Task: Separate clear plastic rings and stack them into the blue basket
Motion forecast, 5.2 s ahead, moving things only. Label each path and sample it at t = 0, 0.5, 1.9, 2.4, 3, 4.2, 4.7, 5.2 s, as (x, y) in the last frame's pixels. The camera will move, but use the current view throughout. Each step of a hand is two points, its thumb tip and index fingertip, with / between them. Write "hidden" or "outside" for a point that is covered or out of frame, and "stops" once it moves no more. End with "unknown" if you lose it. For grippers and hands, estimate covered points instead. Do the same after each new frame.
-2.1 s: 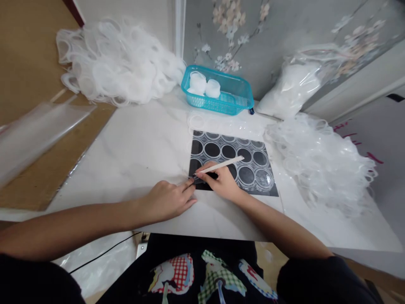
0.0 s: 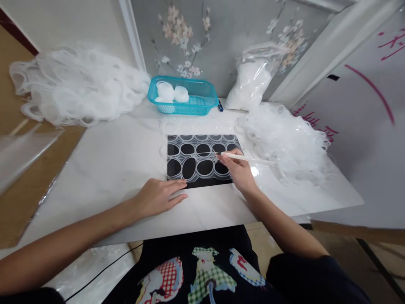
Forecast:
white craft knife: (242, 158) (230, 148) (226, 145) (228, 152) (229, 158) (273, 153) (246, 166) (247, 182)
bunch of clear plastic rings: hidden (200, 158) (208, 157) (210, 166) hidden hidden hidden hidden
left hand: (185, 194)/(187, 187) (197, 156)/(192, 158) (169, 139)/(165, 145) (205, 152)/(195, 162) (198, 192)/(199, 186) (201, 192)/(205, 183) (218, 195)/(220, 180) (218, 194)/(221, 179)
right hand: (225, 155)/(227, 158) (214, 149)/(215, 151) (214, 143)/(216, 146) (222, 155)/(220, 158) (208, 167)/(208, 170) (245, 142)/(240, 146) (225, 169)/(224, 172) (238, 160)/(234, 160)

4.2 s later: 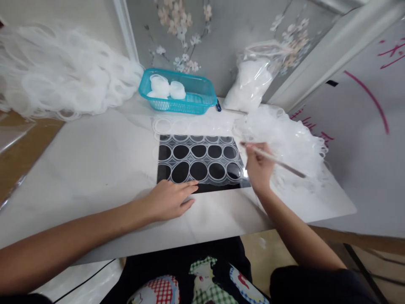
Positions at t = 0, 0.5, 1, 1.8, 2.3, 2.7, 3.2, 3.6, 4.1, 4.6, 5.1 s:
white craft knife: (273, 160) (244, 172) (245, 189) (246, 174) (247, 175) (247, 176) (237, 191) (275, 164) (257, 169) (253, 185) (311, 131)
left hand: (194, 199)/(198, 189) (213, 202)/(215, 185) (212, 202)/(216, 184) (212, 201)/(215, 184) (213, 201)/(215, 184) (213, 201)/(215, 184) (212, 202)/(217, 184) (213, 197)/(216, 185) (235, 197)/(231, 179) (232, 195)/(232, 177) (235, 186)/(231, 176)
right hand: (244, 146)/(238, 150) (221, 175)/(220, 178) (236, 165)/(231, 165) (225, 176)/(221, 177) (224, 177)/(220, 177) (223, 177)/(220, 177) (233, 166)/(228, 165) (251, 159)/(246, 161) (238, 170)/(234, 172) (234, 180)/(229, 179) (278, 124)/(271, 131)

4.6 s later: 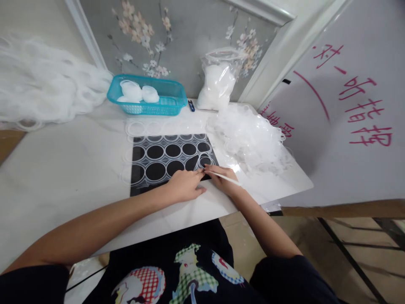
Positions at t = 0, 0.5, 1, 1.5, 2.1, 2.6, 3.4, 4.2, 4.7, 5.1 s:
white craft knife: (223, 177) (250, 124) (189, 89) (194, 93) (172, 103) (194, 107) hidden hidden (232, 85) hidden
bunch of clear plastic rings: hidden hidden (154, 149) (147, 151) (138, 144) (151, 127) (171, 108) (170, 110) (163, 108) (145, 95)
left hand: (205, 188)/(205, 173) (198, 178)/(198, 170) (130, 135)/(136, 137) (136, 136)/(131, 154) (139, 124)/(126, 141) (132, 120)/(137, 117) (165, 152)/(156, 161) (162, 158)/(141, 173) (148, 127)/(146, 98) (146, 137)/(131, 65)
right hand: (206, 175)/(202, 174) (225, 120)/(224, 127) (148, 108)/(153, 121) (171, 90)/(166, 98) (152, 100)/(146, 111) unknown

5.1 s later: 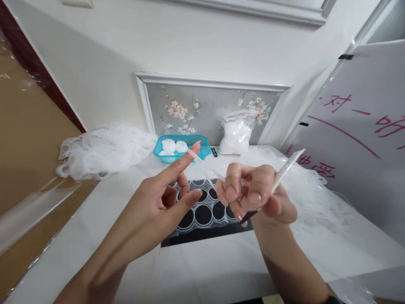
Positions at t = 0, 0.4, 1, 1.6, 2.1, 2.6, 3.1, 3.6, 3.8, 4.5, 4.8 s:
white craft knife: (276, 182) (279, 187) (191, 176) (186, 188) (192, 228) (205, 194) (206, 196) (230, 171) (224, 192) (222, 194) (220, 216)
left hand: (198, 190)/(191, 145) (199, 187)/(193, 150) (173, 239)/(177, 220) (172, 235)/(173, 218) (170, 232)/(173, 216) (176, 226)/(179, 212) (183, 230)/(185, 213) (183, 228)/(183, 215) (195, 221)/(194, 206) (202, 226)/(200, 207) (201, 226)/(200, 207)
right hand: (267, 211)/(260, 206) (270, 226)/(264, 233) (177, 183)/(176, 187) (170, 202)/(173, 205) (178, 216)/(171, 213) (187, 199)/(189, 202) (187, 202)/(188, 206) (211, 171)/(210, 175) (207, 193)/(208, 195) (204, 199)/(205, 201) (205, 208)/(201, 207)

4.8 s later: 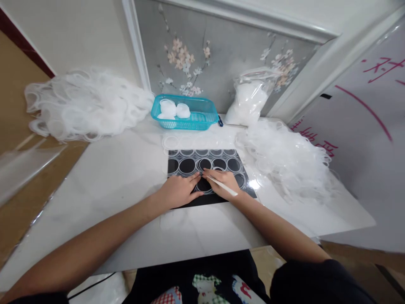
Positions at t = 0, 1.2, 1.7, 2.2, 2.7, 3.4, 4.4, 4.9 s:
white craft knife: (221, 185) (239, 167) (236, 178) (262, 163) (255, 168) hidden hidden (312, 137)
bunch of clear plastic rings: hidden hidden hidden hidden hidden hidden (274, 213) (250, 195)
left hand: (202, 193)/(201, 176) (217, 192)/(216, 174) (217, 192)/(217, 174) (228, 184)/(222, 170) (232, 188)/(228, 174) (231, 193)/(228, 178) (237, 144)/(185, 202) (225, 112)/(216, 136)
right hand: (206, 177)/(201, 176) (220, 168)/(219, 169) (218, 173)/(216, 173) (245, 158)/(242, 160) (236, 166)/(234, 167) unknown

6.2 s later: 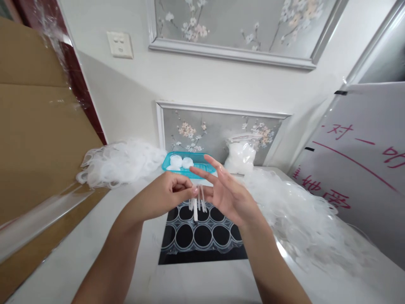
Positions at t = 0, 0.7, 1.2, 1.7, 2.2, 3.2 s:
bunch of clear plastic rings: (199, 198) (196, 196) (202, 188) (204, 197) (194, 178) (203, 196)
left hand: (199, 190)/(190, 203) (205, 183)/(177, 199) (207, 207)/(184, 212) (206, 208)/(193, 218) (189, 191)/(193, 164) (197, 233)/(208, 229)
right hand: (218, 167)/(204, 154) (221, 190)/(214, 145) (210, 177)/(222, 145) (210, 180)/(230, 144) unknown

